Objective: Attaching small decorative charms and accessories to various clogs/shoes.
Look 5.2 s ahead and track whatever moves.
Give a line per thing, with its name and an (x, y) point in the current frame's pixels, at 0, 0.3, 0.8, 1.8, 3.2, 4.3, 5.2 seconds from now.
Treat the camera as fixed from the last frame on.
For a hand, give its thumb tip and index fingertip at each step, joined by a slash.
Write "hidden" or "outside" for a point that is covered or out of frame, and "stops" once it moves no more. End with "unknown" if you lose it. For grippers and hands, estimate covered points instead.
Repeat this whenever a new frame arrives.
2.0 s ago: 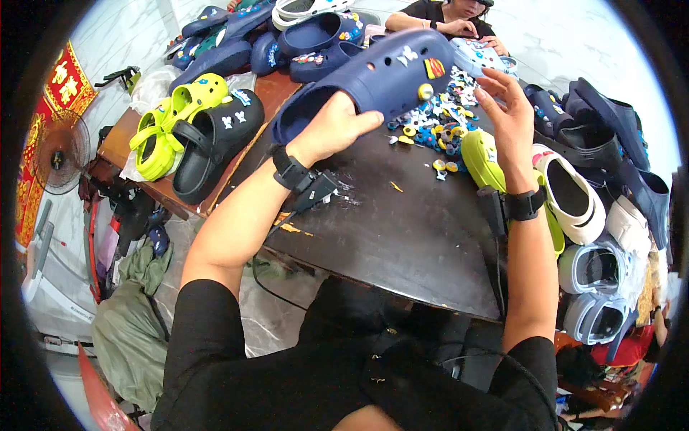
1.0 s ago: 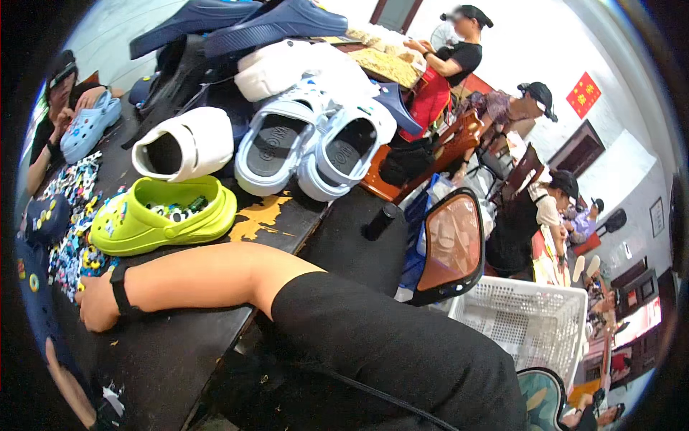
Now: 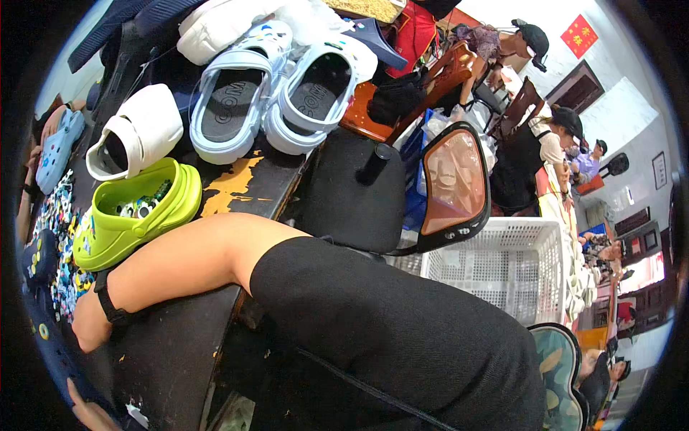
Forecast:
small white charm: hidden hidden hidden hidden (62, 346) (74, 339) hidden
left hand: (75, 390)/(66, 375) (68, 377)/(74, 385) (69, 380)/(77, 387) (75, 383)/(86, 390) (101, 359)/(84, 348) (116, 363)/(85, 343) unknown
right hand: (93, 342)/(93, 340) (88, 341)/(89, 345) (86, 341)/(84, 346) (88, 349)/(86, 347) (63, 339)/(55, 337) (72, 332)/(51, 329) unknown

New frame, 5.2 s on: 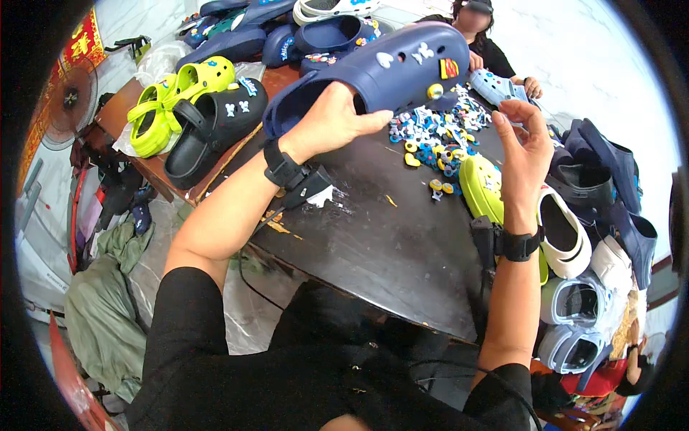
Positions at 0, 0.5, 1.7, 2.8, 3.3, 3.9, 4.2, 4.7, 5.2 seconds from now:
navy clog with charms: (371, 75) (375, 81) (382, 61) (359, 98) (378, 83) (370, 73) (366, 71) (359, 65) (415, 89)
small white charm: (384, 60) (364, 49) (353, 37) hidden hidden hidden hidden hidden (379, 59)
white mouse-shaped charm: hidden hidden hidden hidden hidden (384, 103) (382, 101) (382, 96) (435, 115)
left hand: (391, 119)/(387, 72) (378, 96)/(386, 67) (368, 79)/(373, 62) (363, 132)/(356, 103) (340, 107)/(341, 98) (342, 101)/(343, 95) (349, 107)/(339, 107) (316, 111)/(334, 98) (417, 157)/(416, 104)
right hand: (498, 115)/(504, 108) (450, 178)/(449, 167) (444, 153)/(439, 147) (374, 107)/(387, 111) (364, 127)/(379, 134) (376, 118)/(391, 128) (375, 116)/(400, 122) (377, 114)/(417, 111) (445, 124)/(468, 115)

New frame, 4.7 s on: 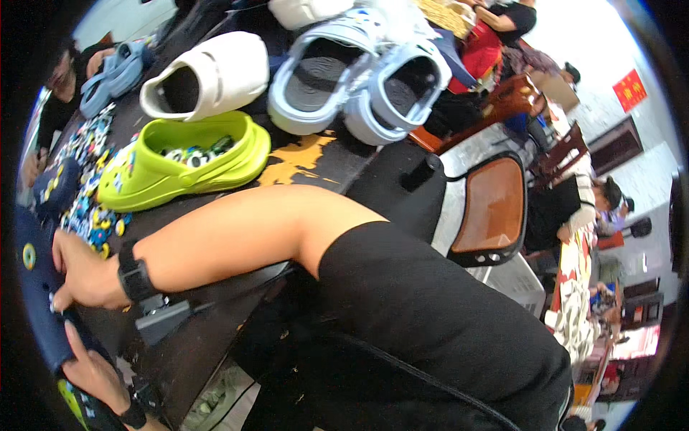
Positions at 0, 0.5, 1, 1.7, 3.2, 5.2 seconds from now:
navy clog with charms: (41, 291) (64, 230) (62, 227) (56, 248) (59, 225) (78, 209)
white mouse-shaped charm: (53, 303) (49, 289) (35, 287) (36, 290) (40, 282) (64, 269)
left hand: (77, 341)/(66, 322) (78, 327)/(49, 293) (54, 314)/(41, 288) (53, 310)/(41, 290) (54, 311)/(41, 288) (76, 301)/(62, 272)
right hand: (67, 306)/(61, 262) (53, 278)/(48, 237) (60, 199)/(57, 190) (127, 204)/(123, 207) (60, 235)/(56, 220) (58, 248)/(53, 164)

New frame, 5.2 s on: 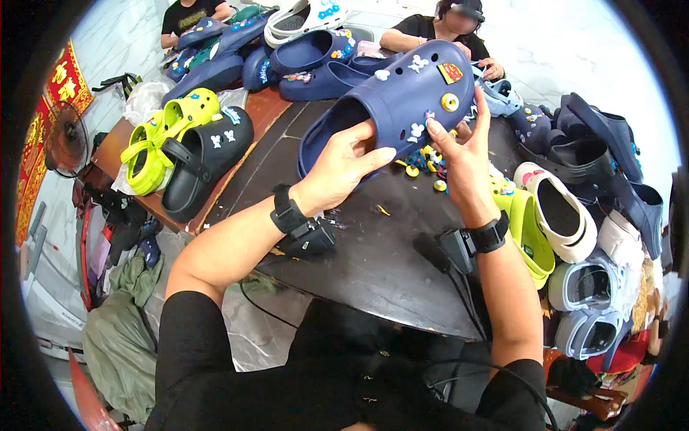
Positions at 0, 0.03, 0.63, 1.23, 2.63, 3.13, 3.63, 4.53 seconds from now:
navy clog with charms: (393, 106) (393, 105) (392, 82) (396, 85) (332, 83) stops
small white charm: (382, 74) (382, 73) (351, 56) (370, 59) hidden hidden hidden hidden
white mouse-shaped charm: (416, 133) (415, 132) (403, 104) (416, 121) hidden hidden hidden hidden
lollipop charm: (430, 116) (429, 115) (415, 86) (432, 105) hidden hidden hidden hidden
plain navy clog: hidden hidden hidden hidden (641, 134) (627, 142) (646, 157) (646, 157)
left hand: (395, 152)/(401, 125) (394, 150)/(400, 122) (376, 128)/(382, 96) (382, 150)/(391, 114) (361, 139)/(377, 120) (370, 133)/(383, 119) (374, 132)/(388, 122) (354, 132)/(369, 122)
right hand: (431, 124)/(473, 93) (430, 125)/(472, 93) (371, 183)/(386, 132) (360, 182)/(389, 129) (655, 130)/(644, 151) (658, 170)/(656, 160) (605, 161)/(614, 137) (462, 226)/(453, 214)

